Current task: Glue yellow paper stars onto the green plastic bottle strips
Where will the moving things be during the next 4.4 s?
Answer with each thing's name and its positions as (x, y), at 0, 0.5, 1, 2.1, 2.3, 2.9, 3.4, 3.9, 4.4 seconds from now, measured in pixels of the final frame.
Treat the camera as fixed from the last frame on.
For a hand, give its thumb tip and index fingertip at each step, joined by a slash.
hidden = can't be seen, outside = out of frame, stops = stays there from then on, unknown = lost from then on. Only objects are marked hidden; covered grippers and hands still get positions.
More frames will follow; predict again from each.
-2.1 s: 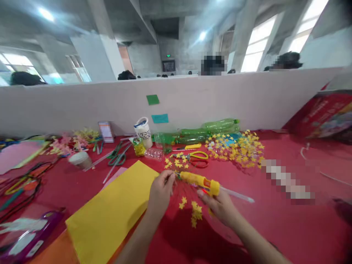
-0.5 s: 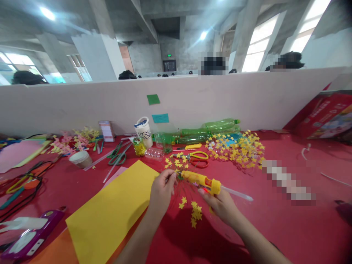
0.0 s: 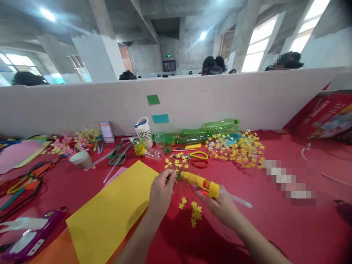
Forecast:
yellow paper star: (176, 172) (176, 172) (176, 172) (184, 182) (183, 183) (187, 172) hidden hidden hidden
left hand: (175, 174)/(176, 180) (175, 173)/(177, 179) (175, 175)/(177, 177) (181, 184)/(182, 191) (181, 185)/(182, 191) (178, 176)/(180, 171) (181, 172)/(183, 175) (180, 174)/(181, 172) (180, 177)/(183, 177)
right hand: (198, 191)/(200, 196) (199, 191)/(201, 197) (200, 191)/(205, 196) (189, 186)/(184, 184) (188, 186)/(184, 186) (190, 173)/(190, 175) (196, 169)/(194, 171) (193, 170)/(193, 172) (191, 166)/(190, 168)

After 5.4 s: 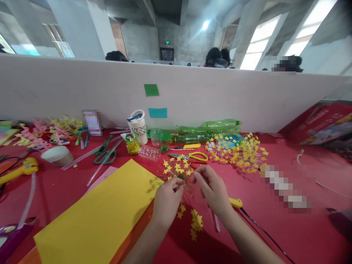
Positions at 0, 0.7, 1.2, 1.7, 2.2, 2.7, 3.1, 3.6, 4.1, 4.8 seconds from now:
yellow paper star: hidden (185, 182) (185, 182) (183, 181) (182, 180) (177, 179) (176, 179) hidden hidden hidden
left hand: (182, 184)/(186, 186) (183, 186)/(186, 188) (183, 185)/(186, 188) (181, 186)/(185, 186) (180, 184)/(182, 184) (175, 183)/(174, 174) (169, 180)/(171, 177) (168, 184)/(169, 184) (180, 199)/(182, 200) (197, 241)/(199, 245)
right hand: (197, 174)/(196, 177) (188, 181)/(191, 184) (188, 182)/(190, 183) (189, 183)/(186, 182) (191, 182)/(186, 180) (199, 177)/(193, 175) (206, 175)/(200, 172) (198, 194)/(193, 195) (210, 215)/(208, 220) (198, 213)/(200, 216)

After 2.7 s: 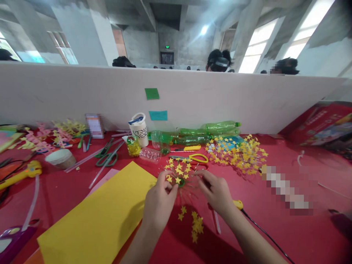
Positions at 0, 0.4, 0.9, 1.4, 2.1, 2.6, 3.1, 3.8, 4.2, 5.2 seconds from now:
yellow hot glue gun: (234, 203) (234, 203) (234, 203) (234, 203) (234, 203) (234, 203) (234, 203) (220, 185) (217, 183) (231, 194)
yellow paper star: hidden hidden hidden hidden hidden (197, 213) (197, 218) (184, 211) (180, 203) (191, 217)
left hand: (175, 185)/(174, 175) (169, 181)/(171, 178) (169, 186)/(170, 186) (180, 200)/(182, 201) (197, 243)/(199, 247) (196, 225)/(194, 229) (195, 221)/(195, 231) (181, 211)/(181, 223) (178, 206)/(178, 199) (190, 215)/(188, 218)
right hand: (198, 179)/(193, 176) (206, 176)/(200, 174) (199, 195)/(194, 197) (210, 217)/(208, 222) (198, 215)/(201, 218) (203, 215)/(204, 219) (203, 216)/(201, 219) (230, 193)/(224, 188) (222, 191)/(216, 183) (216, 198)/(219, 189)

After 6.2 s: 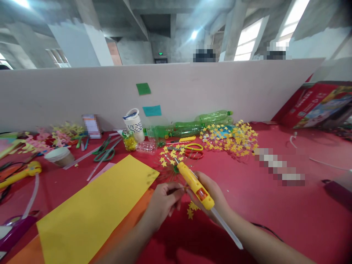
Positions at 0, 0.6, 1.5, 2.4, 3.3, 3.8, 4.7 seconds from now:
yellow hot glue gun: (195, 186) (197, 184) (198, 183) (198, 181) (198, 181) (199, 184) (214, 174)
yellow paper star: (184, 188) (186, 190) (167, 172) (168, 172) (167, 171) (169, 173) (183, 189)
left hand: (186, 188)/(186, 195) (185, 188)/(185, 194) (167, 175)/(169, 179) (167, 175)/(169, 179) (167, 174)/(169, 179) (166, 179)/(169, 176) (182, 189)/(181, 197)
right hand: (190, 193)/(192, 189) (190, 189)/(193, 188) (191, 191)/(190, 195) (191, 189)/(188, 191) (191, 190)/(188, 191) (192, 190)/(199, 195) (190, 187)/(187, 187)

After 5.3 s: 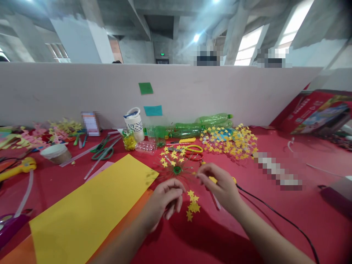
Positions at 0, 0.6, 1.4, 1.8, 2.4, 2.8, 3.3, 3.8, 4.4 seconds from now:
green bottle top cut into strips with stars: (177, 169) (180, 166) stops
yellow paper star: (194, 174) (191, 161) (189, 158) (189, 157) (185, 165) stops
left hand: (183, 189)/(183, 192) (187, 184)/(192, 169) (179, 168)/(181, 165) (179, 163)/(180, 158) (183, 167)/(184, 166) (183, 169)/(184, 168) stops
right hand: (199, 175)/(198, 177) (194, 159)/(196, 163) (194, 158)/(194, 160) (193, 157)/(194, 159) (190, 164)/(189, 165) (189, 164)/(189, 167) (189, 164)/(189, 166) (188, 163)/(189, 166) (186, 161)/(189, 166)

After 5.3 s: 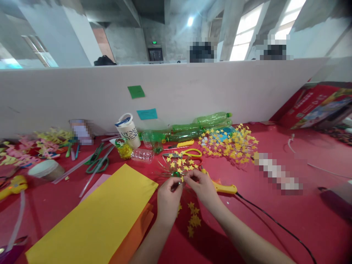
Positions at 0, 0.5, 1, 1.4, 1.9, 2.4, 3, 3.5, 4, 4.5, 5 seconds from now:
yellow paper star: (183, 179) (182, 179) (178, 176) (176, 170) (174, 169) hidden hidden hidden hidden hidden hidden
left hand: (182, 183)/(184, 183) (183, 183)/(184, 183) (179, 180)/(178, 178) (179, 180)/(176, 173) (171, 179)/(171, 174) (161, 180)/(161, 183) (166, 188)/(168, 189) (170, 191)/(171, 191) (179, 198)/(182, 201) (175, 203)/(177, 204) (186, 213)/(186, 217)
right hand: (186, 177)/(187, 182) (185, 177)/(188, 181) (188, 178)/(187, 179) (190, 182)/(186, 182) (185, 184)/(185, 186) (197, 178)/(191, 175) (193, 174)/(189, 173) (198, 175)/(195, 174) (192, 212)/(195, 215) (188, 216)/(189, 217) (192, 213)/(189, 217)

